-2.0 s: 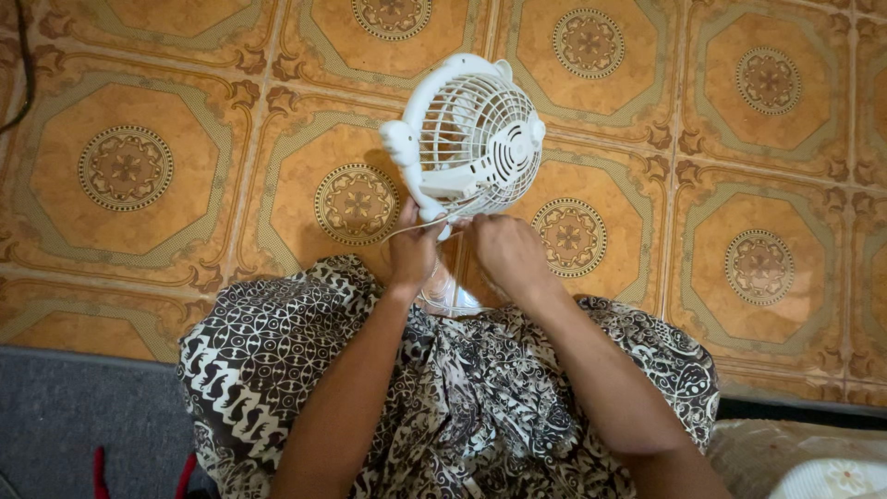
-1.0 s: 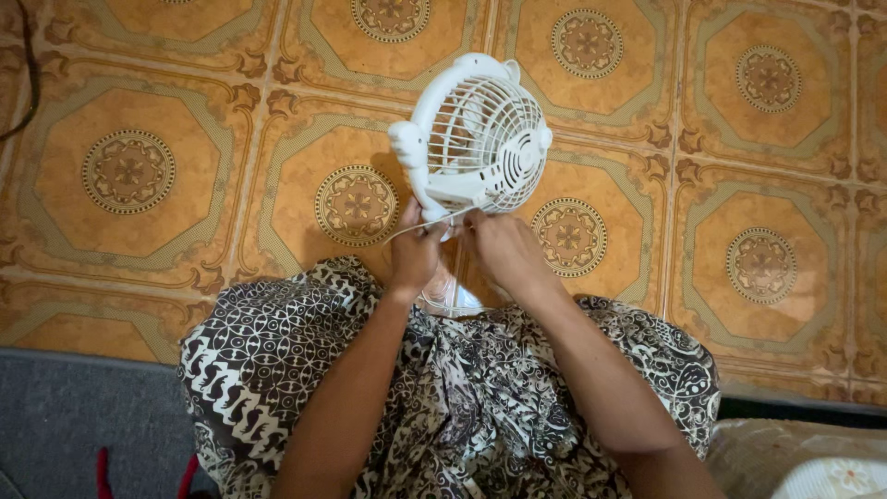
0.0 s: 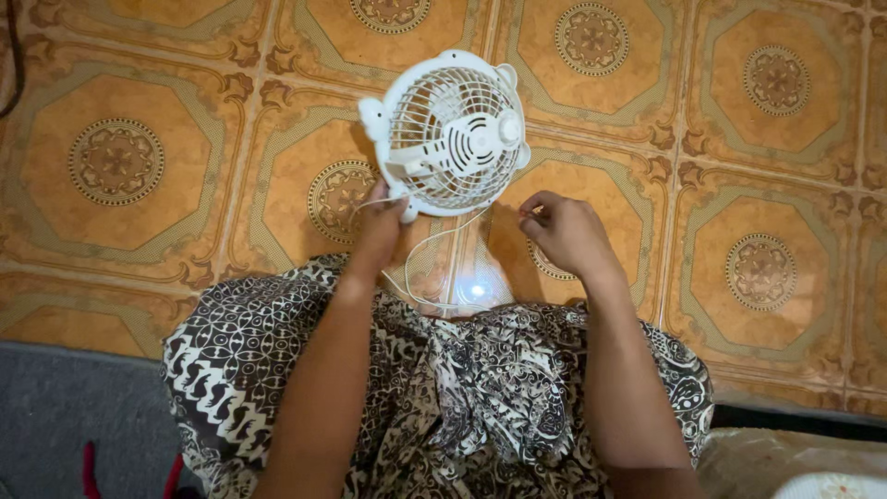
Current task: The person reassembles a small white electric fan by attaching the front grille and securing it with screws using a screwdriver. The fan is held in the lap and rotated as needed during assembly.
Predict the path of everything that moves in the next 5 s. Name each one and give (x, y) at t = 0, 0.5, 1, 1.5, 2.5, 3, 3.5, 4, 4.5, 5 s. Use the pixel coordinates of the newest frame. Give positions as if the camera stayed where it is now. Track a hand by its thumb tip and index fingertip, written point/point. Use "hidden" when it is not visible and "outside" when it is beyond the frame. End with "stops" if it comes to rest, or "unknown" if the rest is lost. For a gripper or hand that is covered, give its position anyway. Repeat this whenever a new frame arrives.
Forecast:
small white electric fan: (448, 136) (435, 133) (439, 134) (439, 137) (453, 135) (452, 134) (452, 137) (462, 123) (461, 121) (469, 122)
small thin screwdriver: (532, 212) (496, 207) (496, 200) (486, 204) (467, 212) (464, 209) (474, 206) (482, 209) stops
left hand: (404, 204)/(395, 179) (381, 183)/(382, 159) (383, 183)/(381, 161) (453, 234)/(445, 232) (446, 210)/(448, 211) (445, 204)/(438, 194) (456, 201)/(434, 186) (458, 205)/(422, 179) stops
right hand: (521, 221)/(526, 211) (498, 217)/(500, 206) (496, 208)/(500, 214) (490, 212)/(493, 193) (473, 213)/(491, 211) (465, 206)/(479, 199) (499, 208)/(483, 206) (492, 208)/(495, 198) (501, 219)/(502, 201) (500, 226)/(505, 203)

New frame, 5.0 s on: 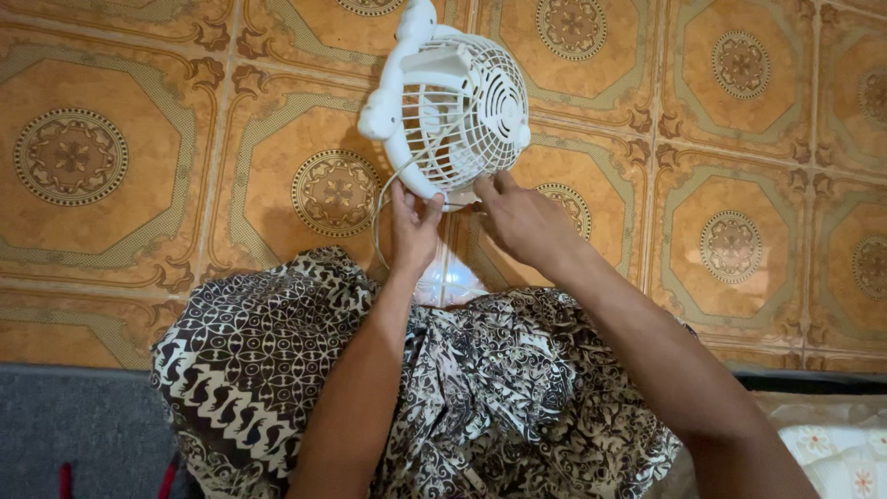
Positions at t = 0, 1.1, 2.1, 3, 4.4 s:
small white electric fan: (446, 111) (445, 114) (442, 118) (439, 125) (445, 129)
small thin screwdriver: (468, 205) (470, 209) (466, 209) (462, 217) (448, 223)
right hand: (483, 219)/(487, 194) (470, 217)/(492, 211) (467, 217)/(474, 202) (465, 226)/(479, 213) (472, 220)/(473, 232)

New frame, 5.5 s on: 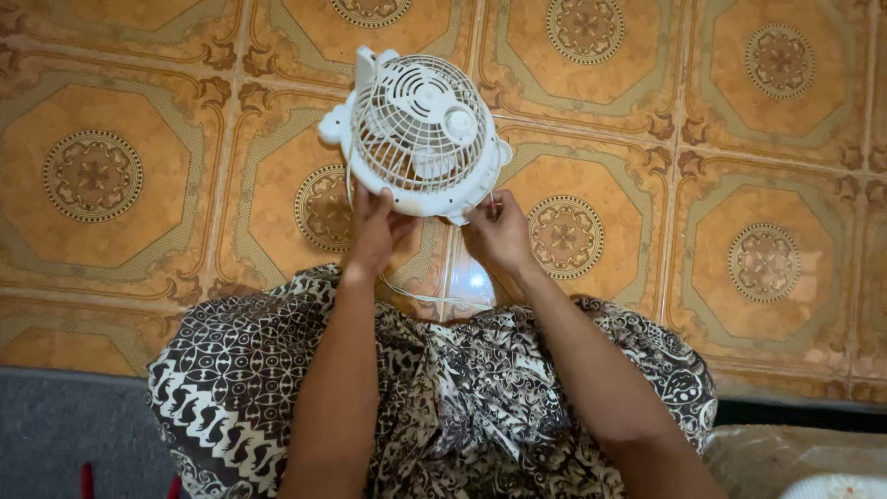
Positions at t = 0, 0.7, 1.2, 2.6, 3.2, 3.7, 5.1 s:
small white electric fan: (419, 134) (418, 142) (421, 140) (398, 127) (399, 138) (401, 133) (462, 147)
small thin screwdriver: (492, 207) (477, 220) (480, 229) (532, 200) hidden hidden hidden
left hand: (386, 191)/(369, 170) (415, 208)/(409, 195) (420, 213)/(408, 194) (376, 190)/(375, 178) (396, 219)/(385, 214) (386, 215)/(385, 207) (462, 216)/(456, 204)
right hand: (469, 210)/(480, 209) (465, 239)/(468, 212) (481, 236)/(483, 223) (528, 215)/(542, 208) (534, 160)/(537, 154) (531, 153)/(534, 146) (478, 212)/(482, 208)

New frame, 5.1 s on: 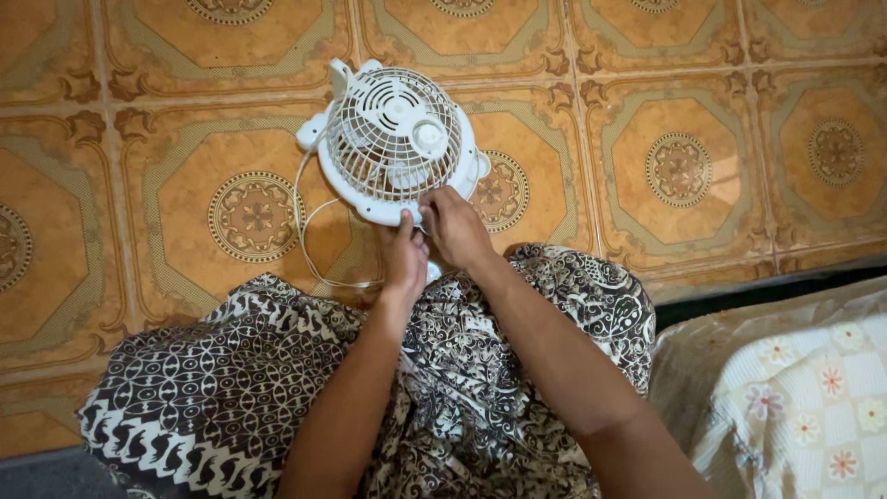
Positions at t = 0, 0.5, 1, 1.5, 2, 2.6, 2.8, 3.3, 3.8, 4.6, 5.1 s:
small white electric fan: (394, 141) (393, 138) (391, 136) (393, 133) (391, 133) (387, 137) (382, 137) (376, 134) (382, 135) (369, 132) (368, 128)
small thin screwdriver: hidden hidden hidden hidden hidden hidden hidden hidden (449, 206) (421, 209) (419, 213)
left hand: (408, 212)/(400, 201) (402, 208)/(399, 196) (401, 205)/(391, 194) (402, 204)/(390, 193) (401, 207)/(393, 196) (395, 204)/(369, 194) (390, 204)/(364, 194) (380, 202)/(365, 192) (385, 205)/(359, 193) (382, 207)/(350, 197) (390, 210)/(348, 196)
right hand: (423, 207)/(425, 201) (421, 208)/(427, 206) (427, 210)/(425, 196) (428, 212)/(426, 203) (428, 218)/(416, 202) (487, 175)/(487, 173) (479, 188)/(485, 182) (470, 180)/(478, 181) (459, 205)/(460, 197) (429, 217)/(427, 199) (437, 224)/(426, 203)

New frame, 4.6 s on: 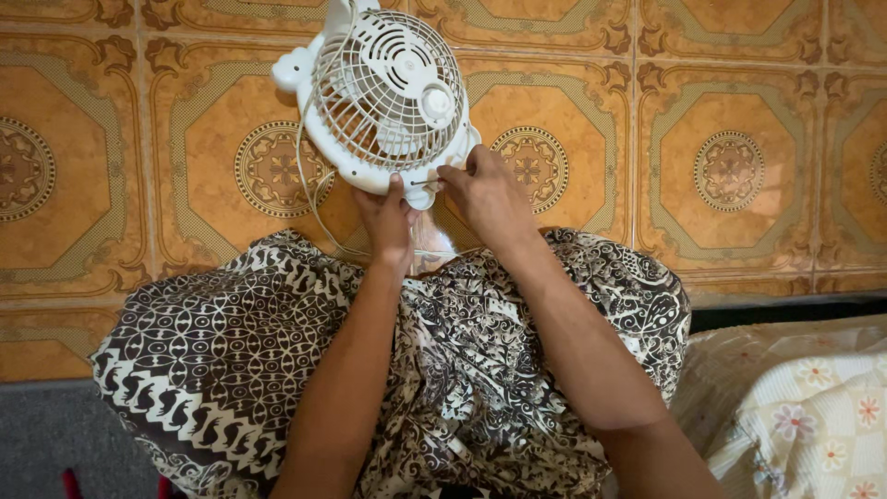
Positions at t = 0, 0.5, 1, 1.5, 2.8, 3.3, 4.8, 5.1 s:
small white electric fan: (384, 98) (383, 94) (387, 94) (383, 94) (391, 91) (402, 93) stops
small thin screwdriver: (435, 182) (432, 186) (439, 187) (439, 183) (445, 182) (456, 188) (449, 186) (448, 187)
left hand: (394, 179)/(362, 167) (403, 183)/(360, 167) (406, 183)/(360, 167) (405, 182)/(349, 169) (411, 183)/(363, 167) stops
right hand: (443, 190)/(441, 172) (452, 198)/(441, 176) (448, 197)/(458, 183) (449, 186)/(458, 177) (446, 193)/(462, 166) (468, 188)/(474, 182) (460, 197)/(463, 174) (452, 201)/(464, 185)

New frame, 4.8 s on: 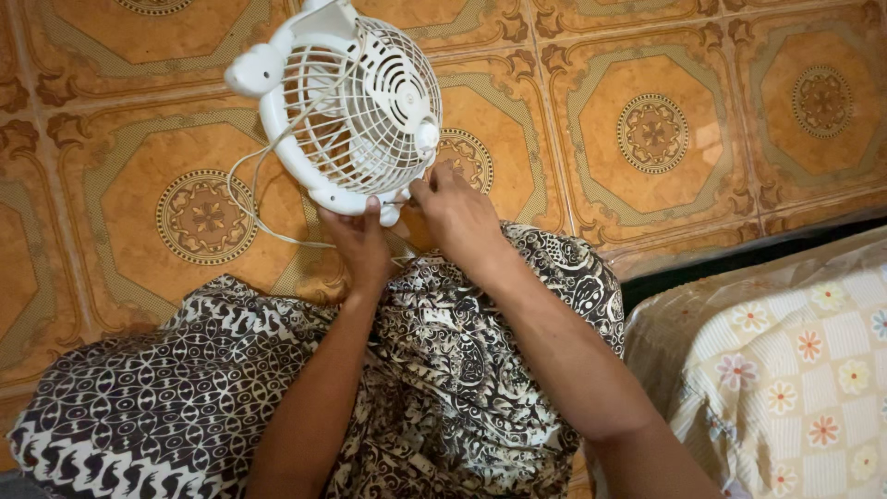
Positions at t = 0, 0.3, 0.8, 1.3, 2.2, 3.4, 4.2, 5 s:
small white electric fan: (348, 111) (347, 110) (346, 110) (344, 113) (327, 141) (293, 170) stops
small thin screwdriver: (405, 200) (404, 201) (401, 200) (396, 204) (454, 165) hidden (492, 174) (492, 174)
left hand: (377, 201)/(329, 185) (373, 201)/(331, 183) (373, 200)/(327, 183) (373, 202)/(327, 185) (330, 221)/(303, 207) (265, 250)/(269, 235) (261, 263)/(267, 249) (297, 257)/(292, 252)
right hand: (417, 209)/(418, 186) (410, 214)/(420, 197) (403, 216)/(408, 197) (390, 213)/(406, 206) (444, 167)/(447, 163) (433, 171)/(432, 166) (402, 141)/(404, 132) (400, 136)/(397, 129)

